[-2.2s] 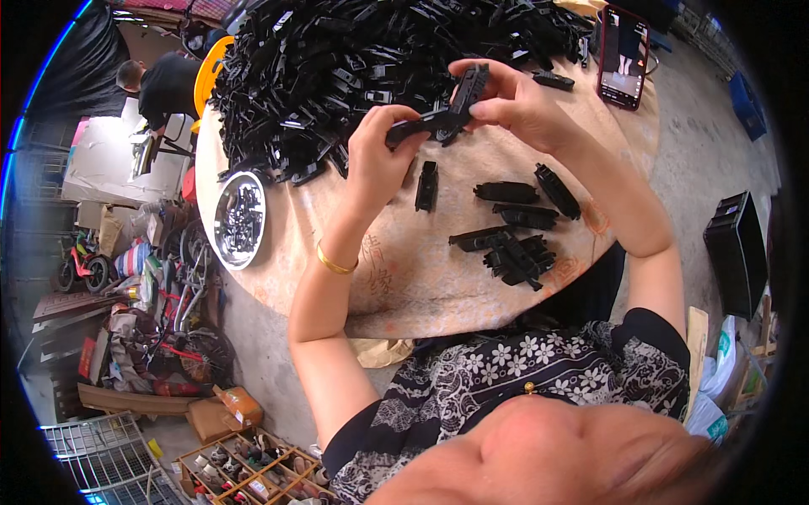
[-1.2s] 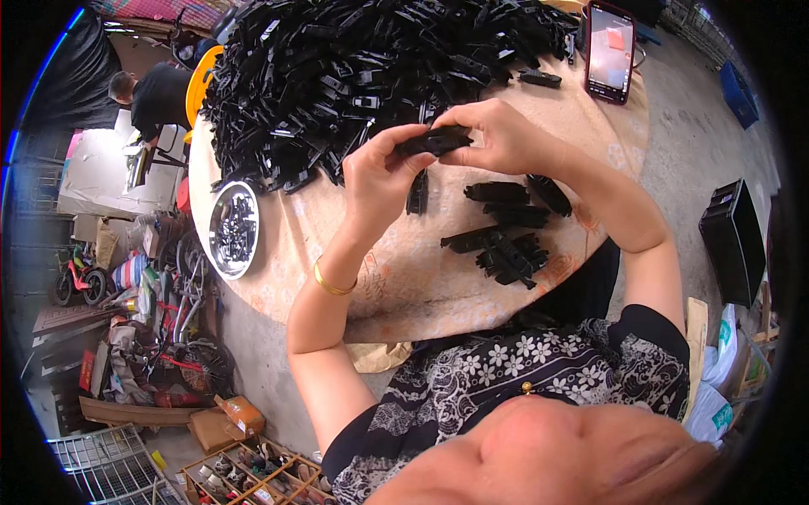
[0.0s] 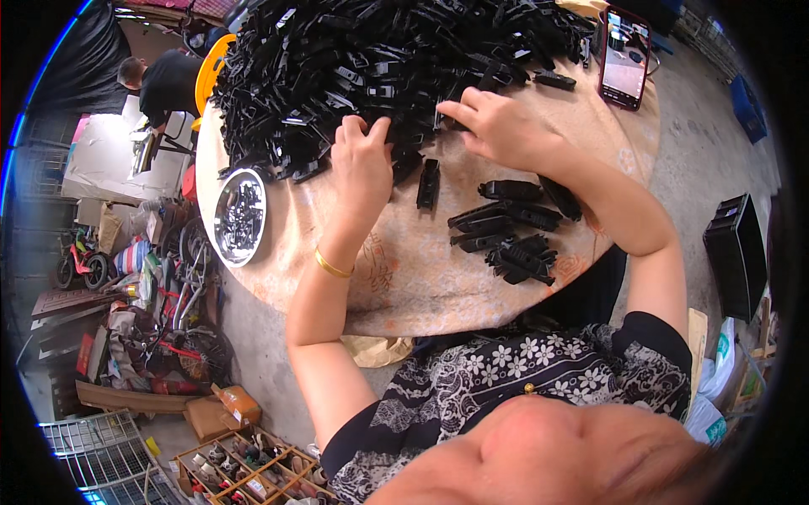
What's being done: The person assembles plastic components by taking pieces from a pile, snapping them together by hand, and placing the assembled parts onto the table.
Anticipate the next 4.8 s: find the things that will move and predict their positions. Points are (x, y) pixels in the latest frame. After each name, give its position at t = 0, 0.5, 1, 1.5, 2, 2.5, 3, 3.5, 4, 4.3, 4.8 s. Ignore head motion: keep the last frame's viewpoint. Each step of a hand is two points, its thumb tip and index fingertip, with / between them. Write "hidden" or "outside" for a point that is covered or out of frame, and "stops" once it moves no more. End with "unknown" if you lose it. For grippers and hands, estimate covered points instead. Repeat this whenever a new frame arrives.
black plastic housing: (370, 126) (387, 133) (424, 141) (445, 157) (446, 190) (468, 202) stops
black plastic cover: (445, 117) (444, 135) (439, 140) (449, 155) hidden hidden hidden hidden hidden hidden hidden
black plastic housing: hidden hidden hidden hidden hidden (403, 142) (424, 142) (434, 148) (440, 156) (438, 160) (446, 181)
black plastic cover: hidden hidden hidden hidden hidden (425, 156) (452, 113) (437, 144) (442, 154) (441, 158) hidden
left hand: (386, 146)/(386, 121) (393, 129)/(390, 120) (438, 165)/(424, 132) (446, 175)/(440, 140) (459, 190)/(458, 161) (395, 153)/(398, 130) (425, 150)/(424, 132) (430, 153)/(425, 127) (438, 167)/(429, 136) (441, 172)/(433, 143) (458, 132)/(444, 114)
right hand: (466, 133)/(452, 111) (450, 146)/(450, 126) (447, 149)/(451, 124) (459, 168)/(451, 138) (467, 127)/(447, 115) (453, 185)/(439, 167) (452, 133)/(442, 99) (449, 162)/(444, 135) (447, 179)/(436, 140) (452, 169)/(441, 140) (489, 105)/(474, 104)

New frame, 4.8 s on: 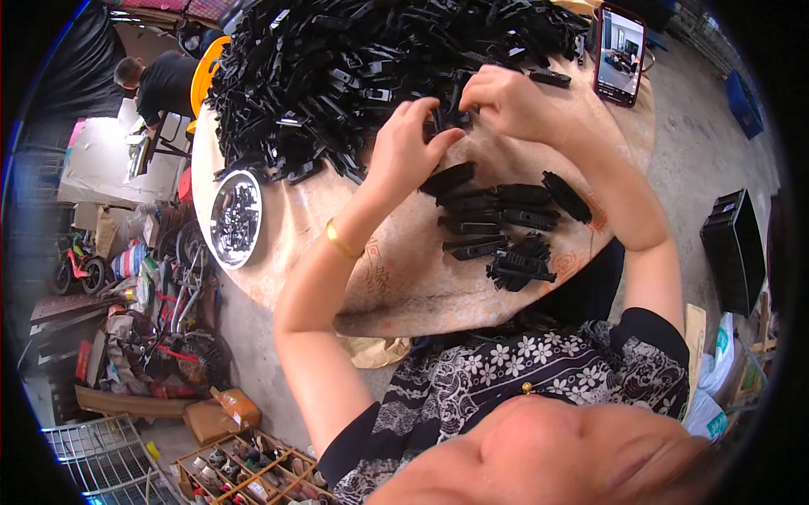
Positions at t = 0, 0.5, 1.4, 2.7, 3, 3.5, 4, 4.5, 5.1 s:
black plastic housing: (432, 122) (406, 114) (434, 148) (471, 248) stops
black plastic cover: (460, 101) (449, 109) (438, 144) hidden hidden hidden hidden hidden hidden
black plastic housing: hidden hidden hidden (379, 134) (391, 129) (400, 158) (425, 154) stops
black plastic cover: hidden hidden hidden (414, 152) (433, 152) (446, 107) (438, 145) (432, 133) (431, 151)
left hand: (454, 131)/(440, 112) (394, 136)/(398, 116) (431, 155)/(422, 125) (376, 144)/(386, 128) (379, 137)/(381, 127) (382, 122)/(408, 138) (430, 161)/(435, 145) (413, 176)/(435, 150) (427, 168)/(429, 138)
right hand: (485, 103)/(470, 102) (452, 126)/(458, 106) (446, 149)/(435, 114) (444, 162)/(425, 156) (446, 168)/(431, 144) (454, 117)/(431, 82) (446, 158)/(430, 134) (447, 147)/(436, 123) (458, 161)/(442, 141)

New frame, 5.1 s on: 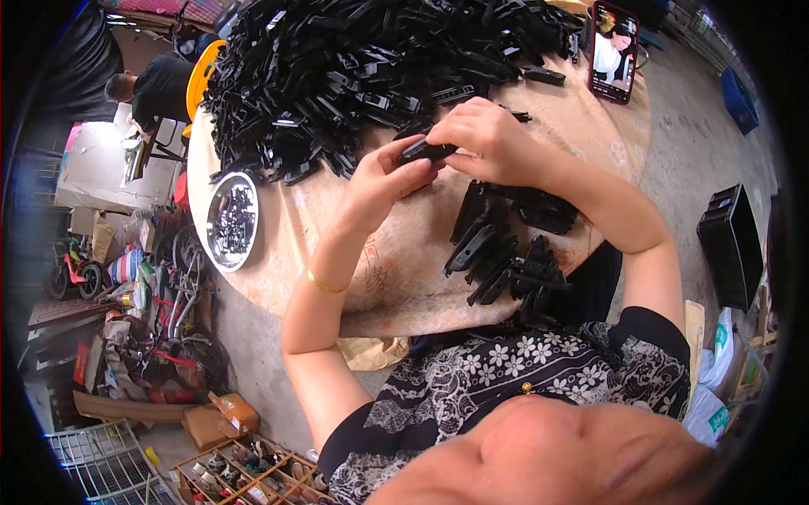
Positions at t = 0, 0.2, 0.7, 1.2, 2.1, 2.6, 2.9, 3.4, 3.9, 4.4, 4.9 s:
black plastic housing: (423, 153) (433, 147) (440, 156) (445, 264) stops
black plastic housing: hidden hidden hidden (379, 117) (378, 123) (420, 140) (425, 145) (421, 181) (423, 215) stops
black plastic cover: hidden hidden hidden (488, 115) (431, 128) (428, 139) (429, 143) (423, 178) hidden hidden hidden
black plastic housing: hidden hidden hidden hidden hidden hidden hidden (364, 183) (392, 166) (399, 139) (393, 148)
black plastic cover: hidden hidden hidden (411, 184) (411, 184) (411, 184) (411, 184) (420, 175) (429, 167) (428, 131) (424, 136)
left hand: (423, 167)/(425, 138) (422, 160)/(418, 132) (442, 174)/(436, 145) (378, 129)/(390, 109) (378, 127)/(376, 111) (420, 149)/(411, 126) (422, 156)/(414, 126) (366, 141)/(365, 117) (384, 174)/(393, 152) (425, 148)/(430, 140) (428, 151)/(424, 139)
right hand: (454, 160)/(438, 140) (442, 160)/(428, 122) (461, 170)/(450, 147) (496, 122)/(484, 105) (443, 136)/(429, 122) (437, 151)/(423, 126) (440, 157)/(426, 121) (450, 183)/(434, 167) (450, 178)/(456, 167) (439, 150)/(421, 127) (438, 148)/(424, 122)

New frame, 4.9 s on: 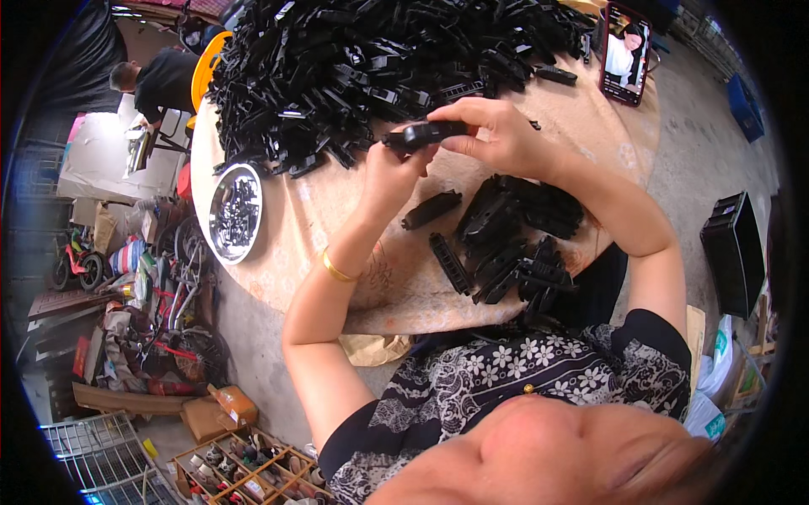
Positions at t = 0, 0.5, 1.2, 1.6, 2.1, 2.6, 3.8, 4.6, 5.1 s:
black plastic housing: (402, 143) (427, 139) (445, 145) (469, 171) (469, 171) (469, 171) hidden hidden hidden
black plastic cover: (435, 131) (430, 135) (448, 143) hidden hidden hidden hidden hidden hidden
black plastic housing: (513, 118) (513, 118) (513, 118) (513, 118) (453, 104) (433, 122) (491, 178) (478, 178) (478, 178)
black plastic cover: (555, 76) (555, 76) (555, 76) (541, 73) (487, 76) (456, 114) (496, 175) hidden hidden
black plastic housing: hidden hidden hidden hidden hidden hidden hidden (429, 99) (435, 124)
black plastic cover: hidden hidden hidden hidden hidden hidden (491, 84) (468, 95) (462, 109)
left hand: (437, 146)/(433, 135) (432, 145)/(422, 122) (447, 160)/(440, 131) (496, 141)/(497, 126) (453, 111)/(458, 96) (418, 110)/(436, 113) (467, 176)/(470, 157) (400, 92)/(414, 81) (442, 135)/(443, 109)
right hand: (448, 144)/(435, 118) (456, 150)/(437, 127) (471, 147)/(463, 129) (551, 80)/(542, 66) (493, 80)/(476, 60) (470, 123)/(463, 104) (483, 97)/(485, 67) (469, 96)/(449, 81) (468, 121)/(456, 106)

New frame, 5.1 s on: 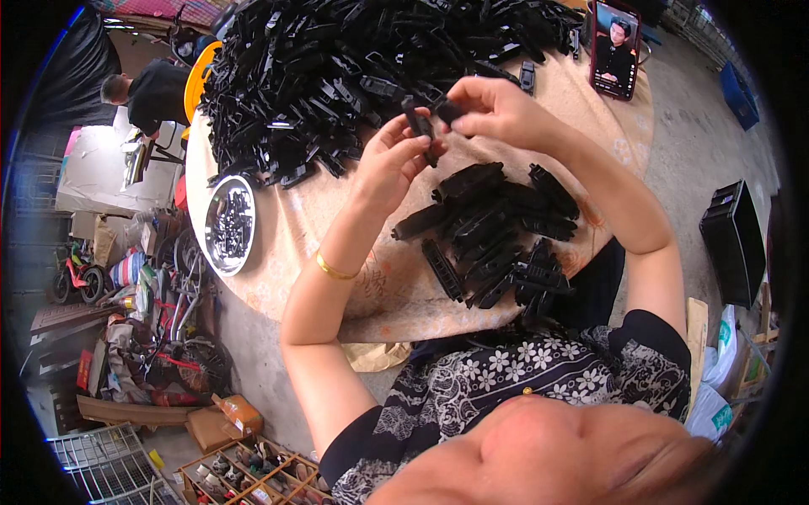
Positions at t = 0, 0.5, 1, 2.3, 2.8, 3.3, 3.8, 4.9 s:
black plastic housing: (420, 130) (416, 129) (434, 127) (505, 152) stops
black plastic housing: hidden hidden hidden (436, 75) (427, 105) (434, 107) (449, 105) (487, 181)
black plastic cover: hidden hidden hidden (495, 50) (439, 95) (439, 105) (453, 102) hidden
left hand: (429, 140)/(429, 114) (432, 137)/(423, 113) (429, 135)/(419, 110) (446, 102)/(448, 94) (434, 108)/(426, 97) (446, 113)/(433, 97) (448, 115)/(434, 93) (471, 102)/(453, 86)
right hand: (455, 124)/(442, 110) (441, 122)/(442, 102) (446, 132)/(448, 100) (494, 62)/(484, 38) (451, 100)/(442, 87) (449, 103)/(438, 96) (461, 124)/(449, 94) (498, 56)/(485, 33)

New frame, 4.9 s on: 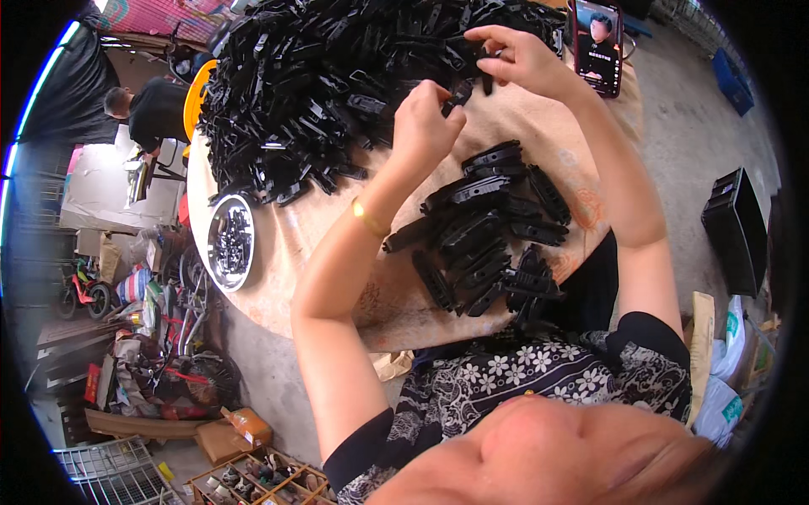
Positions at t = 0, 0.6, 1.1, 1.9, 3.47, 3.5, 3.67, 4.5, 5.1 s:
black plastic housing: (456, 96) (424, 111) (423, 115) (482, 176) hidden hidden hidden hidden hidden
black plastic cover: (485, 53) (431, 102) (427, 112) (485, 174) hidden hidden hidden hidden hidden
black plastic housing: hidden hidden hidden hidden (418, 104) (420, 106) (425, 112) (430, 112) (446, 147)
black plastic cover: hidden hidden hidden (498, 50) (442, 88) (446, 82) (451, 80) (440, 111) (450, 146)
left hand: (458, 111)/(439, 97) (398, 106)/(417, 99) (418, 123)/(406, 105) (456, 186)/(461, 177) (412, 111)/(407, 98) (412, 112)/(408, 99) (418, 119)/(418, 102) (427, 118)/(419, 99) (438, 161)/(437, 130)
right hand: (481, 64)/(467, 41) (444, 81)/(444, 93) (434, 114)/(437, 73) (501, 62)/(494, 34) (444, 95)/(424, 67) (446, 94)/(427, 64) (447, 91)/(435, 59) (436, 111)/(426, 86) (436, 107)/(430, 107)

